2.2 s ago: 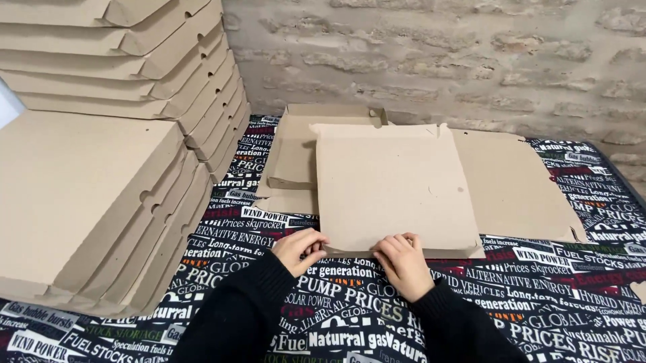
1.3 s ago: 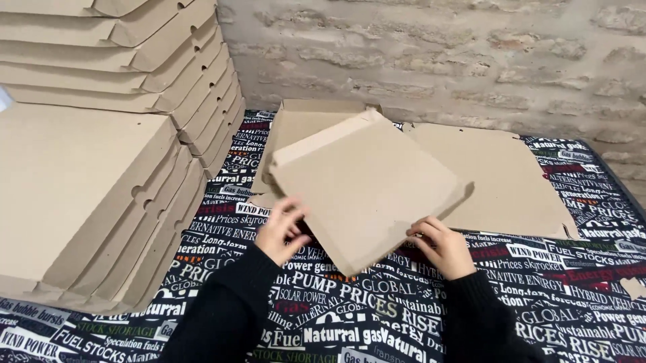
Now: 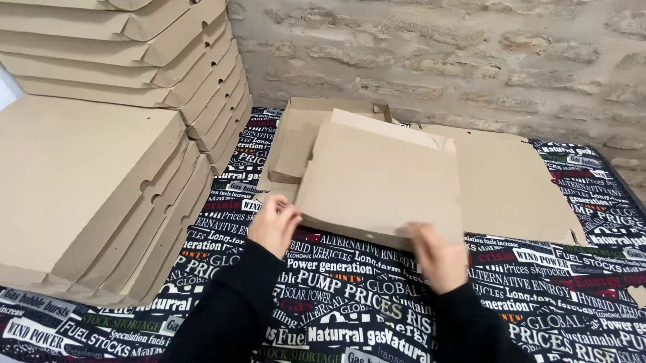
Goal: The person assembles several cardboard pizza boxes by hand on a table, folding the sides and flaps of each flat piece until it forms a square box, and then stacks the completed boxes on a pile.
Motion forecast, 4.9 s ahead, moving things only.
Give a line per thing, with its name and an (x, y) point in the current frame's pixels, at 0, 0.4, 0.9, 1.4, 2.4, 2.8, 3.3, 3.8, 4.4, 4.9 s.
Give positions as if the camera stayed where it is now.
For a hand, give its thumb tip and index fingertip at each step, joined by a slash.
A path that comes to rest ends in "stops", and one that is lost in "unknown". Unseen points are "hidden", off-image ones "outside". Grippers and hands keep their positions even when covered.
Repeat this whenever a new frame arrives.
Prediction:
cardboard pizza box lid: (382, 182) (356, 177) (389, 185) (399, 187) (376, 199) (388, 186) (389, 181) (379, 178) (427, 190) (534, 185)
cardboard pizza box bottom tray: (303, 136) (303, 136) (303, 136) (303, 136) (303, 136) (303, 136) (303, 136) (303, 136) (303, 136) (339, 159)
left hand: (300, 221)/(295, 214) (276, 209)/(275, 202) (346, 270)/(347, 259) (335, 248)/(338, 248) (284, 209)/(283, 206) (333, 263)/(342, 250) (323, 236)/(320, 235) (330, 244)/(330, 238) (322, 217)/(316, 191) (285, 202)/(277, 203)
right hand: (409, 241)/(407, 230) (439, 233)/(419, 213) (375, 256)/(379, 254) (391, 245)/(386, 250) (456, 243)/(428, 220) (408, 241)/(412, 236) (399, 242)/(396, 242) (422, 224)/(447, 214) (458, 222)/(458, 223) (538, 222)/(550, 234)

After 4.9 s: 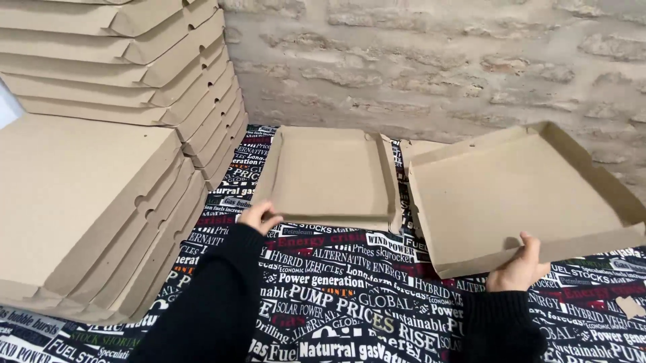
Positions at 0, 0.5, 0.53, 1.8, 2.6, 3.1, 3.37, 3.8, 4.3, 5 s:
cardboard pizza box lid: (520, 200) (398, 131) (377, 136) (358, 215) (374, 216) (372, 216) (375, 216) (377, 215) (378, 214) (338, 209)
cardboard pizza box bottom tray: (329, 176) (346, 217) (344, 216) hidden hidden hidden hidden hidden hidden hidden
left hand: (280, 219)/(272, 219) (290, 260)/(284, 255) (290, 260)/(284, 255) (270, 265)/(293, 229) (288, 275)/(307, 237) (309, 284)/(308, 236) (307, 271)/(308, 237) (307, 269)/(309, 238) (306, 264)/(306, 236) (289, 251)/(248, 220)
right hand: (525, 236)/(538, 248) (415, 182)/(422, 169) (402, 185)/(408, 168) (389, 276)/(373, 258) (452, 284)/(433, 259) (448, 290)/(441, 253) (450, 289)/(445, 254) (433, 290)/(439, 259) (432, 278)/(450, 253) (376, 270)/(370, 282)

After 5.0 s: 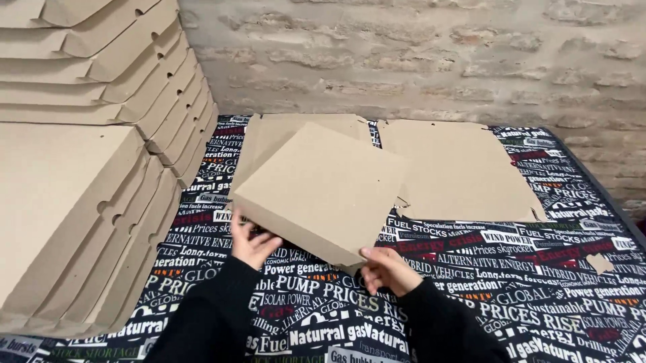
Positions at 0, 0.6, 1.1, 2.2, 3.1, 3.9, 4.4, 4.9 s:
cardboard pizza box lid: (319, 194) (317, 190) (317, 190) (318, 190) outside outside outside outside
left hand: (274, 241)/(229, 213) (317, 255)/(309, 263) (318, 256)/(323, 259) (267, 225)/(244, 213) outside (31, 274)/outside (28, 254)/outside (37, 318)/outside
right hand: (361, 250)/(357, 262) (332, 248)/(336, 264) (352, 233)/(352, 248) (349, 237)/(382, 215) (353, 246)/(360, 210) (333, 261)/(346, 225) stops

